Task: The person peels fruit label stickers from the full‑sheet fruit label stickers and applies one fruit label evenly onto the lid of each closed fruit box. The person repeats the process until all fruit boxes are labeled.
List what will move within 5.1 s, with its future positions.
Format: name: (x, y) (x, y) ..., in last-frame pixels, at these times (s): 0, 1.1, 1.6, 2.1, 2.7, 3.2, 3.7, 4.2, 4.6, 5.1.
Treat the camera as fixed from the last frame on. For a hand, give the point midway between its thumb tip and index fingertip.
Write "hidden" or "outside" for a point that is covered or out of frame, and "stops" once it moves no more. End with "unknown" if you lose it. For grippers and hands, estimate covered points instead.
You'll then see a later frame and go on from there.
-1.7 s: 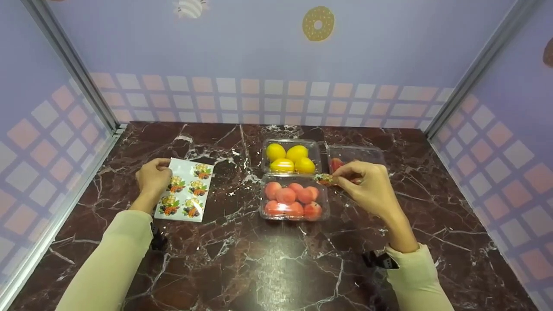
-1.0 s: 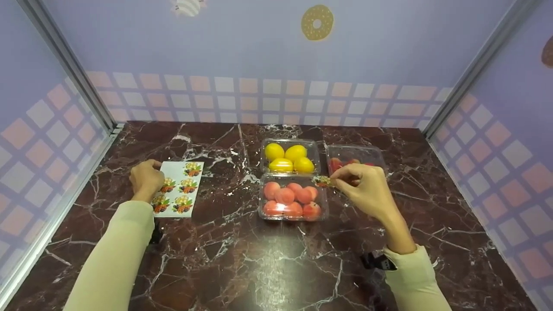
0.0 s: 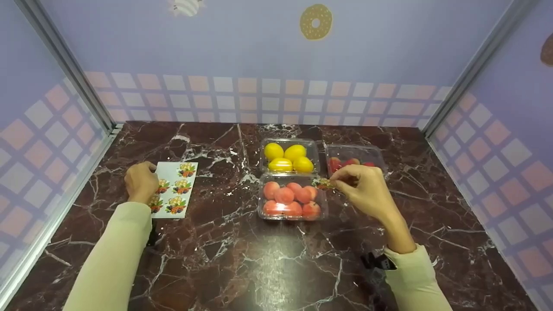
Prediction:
fruit label sticker: (323, 184) (319, 181) (313, 182) (304, 182) (299, 188) (297, 190) (294, 192) stops
left hand: (151, 168) (192, 139) (263, 150) (289, 169) (291, 176) (288, 177) stops
right hand: (329, 178) (322, 174) (314, 172) (304, 173) (297, 176) (294, 177) stops

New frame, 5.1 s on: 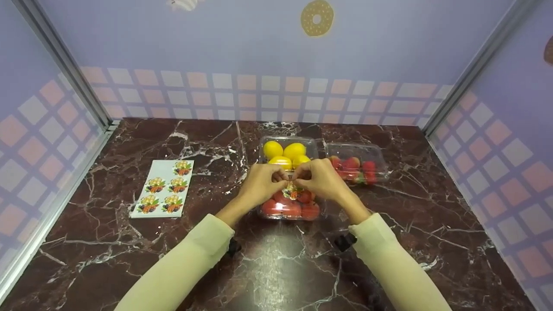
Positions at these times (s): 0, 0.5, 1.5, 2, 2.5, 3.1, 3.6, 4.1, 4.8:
left hand: (284, 179) (285, 180) (285, 181) (285, 171) stops
right hand: (291, 178) (291, 178) (291, 173) (294, 166) (299, 162) (297, 165) (297, 167) (303, 168) (298, 170)

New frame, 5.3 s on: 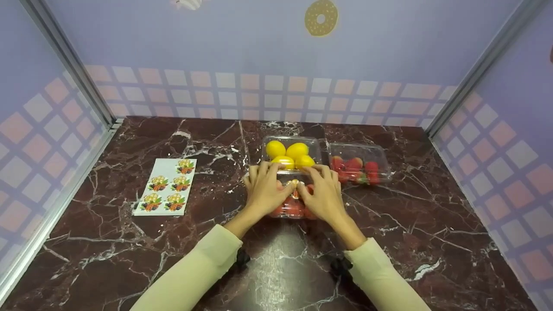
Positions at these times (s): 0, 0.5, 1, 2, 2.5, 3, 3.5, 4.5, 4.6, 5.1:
fruit label sticker: (296, 187) (295, 188) (295, 188) (295, 188) (295, 188) (295, 188) (295, 188) (278, 193) (273, 193) (250, 188)
clear box of peaches: (294, 196) (294, 196) (294, 196) (294, 196) (294, 196) (294, 196) (293, 196) (276, 200) (272, 201) (250, 196)
left hand: (287, 171) (282, 171) (282, 173) (288, 178) (278, 177) (263, 176) (259, 182) (243, 190) (239, 189) (217, 185)
right hand: (297, 173) (305, 174) (307, 172) (298, 179) (311, 178) (328, 179) (327, 187) (306, 195) (302, 195) (279, 189)

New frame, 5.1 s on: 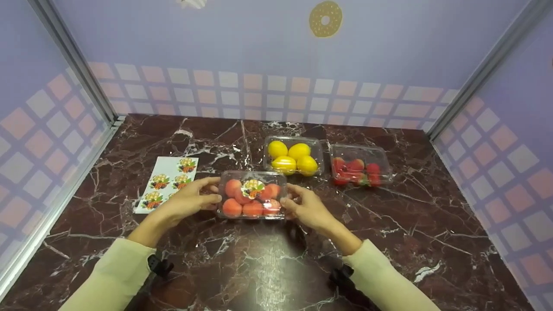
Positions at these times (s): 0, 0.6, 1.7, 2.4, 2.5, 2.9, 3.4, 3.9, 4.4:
fruit label sticker: (252, 187) (233, 181) (222, 156) (224, 148) (224, 147) stops
clear box of peaches: (251, 195) (232, 188) (223, 165) (224, 156) stops
left hand: (219, 185) (199, 178) (190, 154) (192, 145) (192, 144) (192, 142) (193, 132) (243, 129) (269, 142)
right hand: (280, 189) (261, 181) (248, 164) (249, 156) (249, 155) (248, 151) (260, 138) (312, 130) (314, 143)

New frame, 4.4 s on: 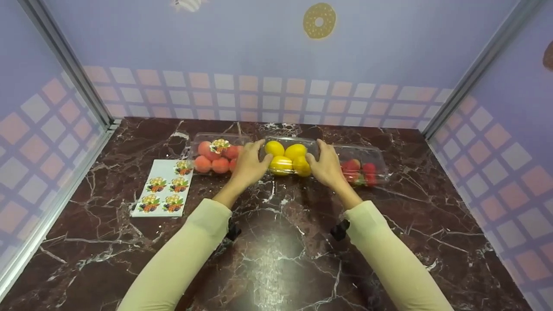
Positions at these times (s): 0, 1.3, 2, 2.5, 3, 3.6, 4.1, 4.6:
clear box of lemons: (289, 157) (287, 162) (286, 172) (288, 180) (290, 187) (291, 194) stops
left hand: (265, 143) (264, 156) (261, 169) (261, 178) (262, 185) (263, 192) (262, 195) (254, 187)
right hand: (310, 144) (309, 155) (310, 167) (312, 176) (315, 184) (317, 191) (316, 194) (320, 190)

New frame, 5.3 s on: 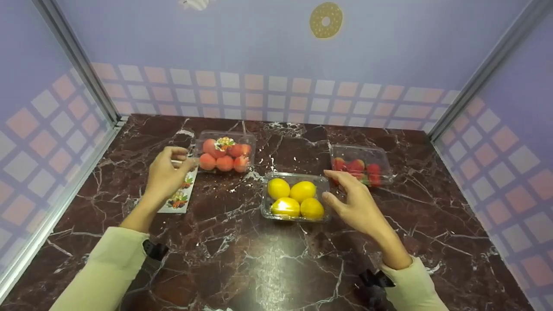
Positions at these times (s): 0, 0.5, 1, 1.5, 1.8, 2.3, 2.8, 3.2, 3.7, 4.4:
white sheet of fruit stickers: (175, 190) (175, 190) (169, 184) (169, 184) (169, 184) (169, 183) (168, 184) (167, 184) (162, 176) (186, 150)
left hand: (188, 152) (165, 152) (158, 161) (155, 161) (154, 163) (153, 163) (158, 169) (153, 162) (154, 146) (174, 127)
right hand: (321, 180) (303, 184) (297, 189) (298, 190) (299, 191) (301, 190) (301, 190) (303, 190) (303, 187) (314, 177)

